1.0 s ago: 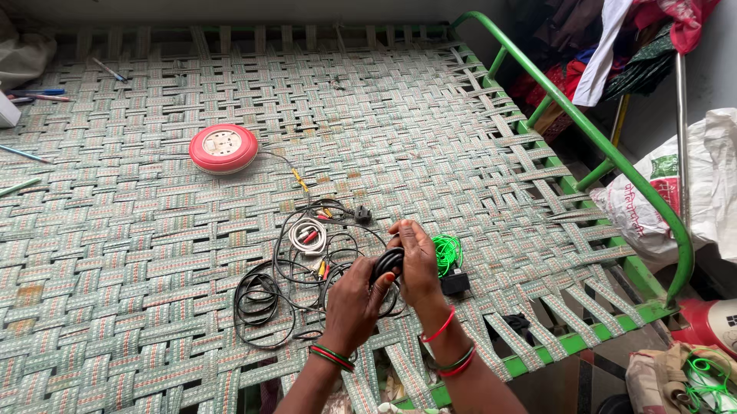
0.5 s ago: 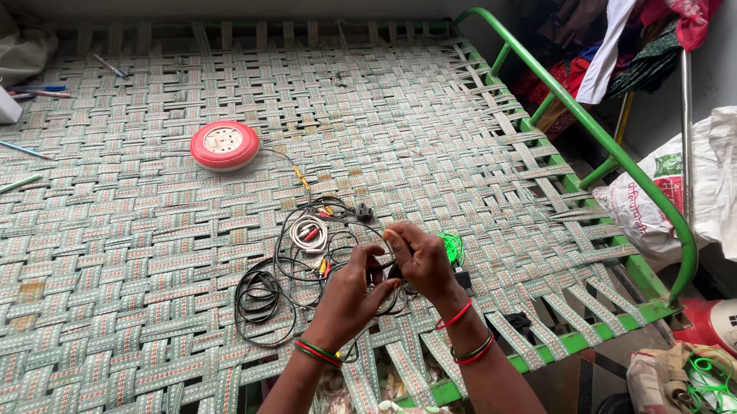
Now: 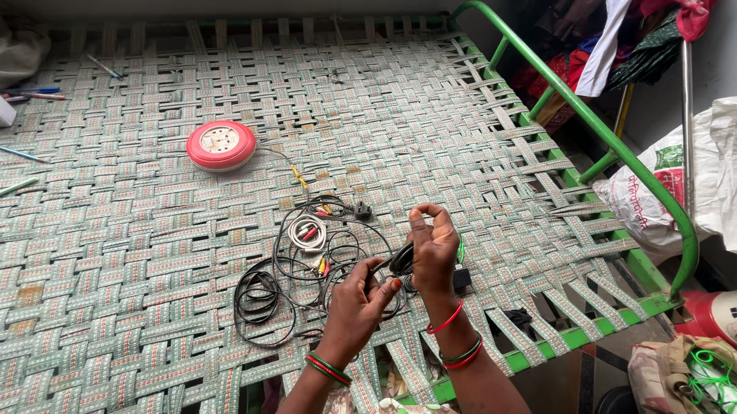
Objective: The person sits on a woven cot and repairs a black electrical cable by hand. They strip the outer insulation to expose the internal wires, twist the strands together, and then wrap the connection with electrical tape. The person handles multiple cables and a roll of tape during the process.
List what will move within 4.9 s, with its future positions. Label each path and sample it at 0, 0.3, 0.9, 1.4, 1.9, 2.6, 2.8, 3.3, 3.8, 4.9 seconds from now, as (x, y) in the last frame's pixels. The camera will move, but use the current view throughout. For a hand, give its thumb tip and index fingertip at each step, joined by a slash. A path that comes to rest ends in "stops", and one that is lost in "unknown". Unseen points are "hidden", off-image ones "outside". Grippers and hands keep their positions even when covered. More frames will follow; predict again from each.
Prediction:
black power cable: (402, 260) (410, 259) (393, 259) (392, 264) (404, 252) (391, 265) (403, 259) (424, 244) (408, 249) (414, 254)
left hand: (396, 282)/(384, 268) (378, 269)/(388, 281) (398, 272)/(378, 254) (392, 274)/(376, 244) (401, 279)/(389, 248) (399, 276)/(390, 259) (391, 267)/(386, 246) (394, 282)/(403, 276) (408, 267)/(396, 242) (387, 273)/(393, 254)
right hand: (413, 212)/(415, 211) (418, 213)/(419, 210) (413, 230)/(404, 237) (392, 226)/(391, 225) (422, 217)/(419, 231) (388, 239)/(390, 246) (409, 226)/(412, 232) (445, 209)/(436, 221) (440, 214)/(427, 238) (439, 208)/(428, 218)

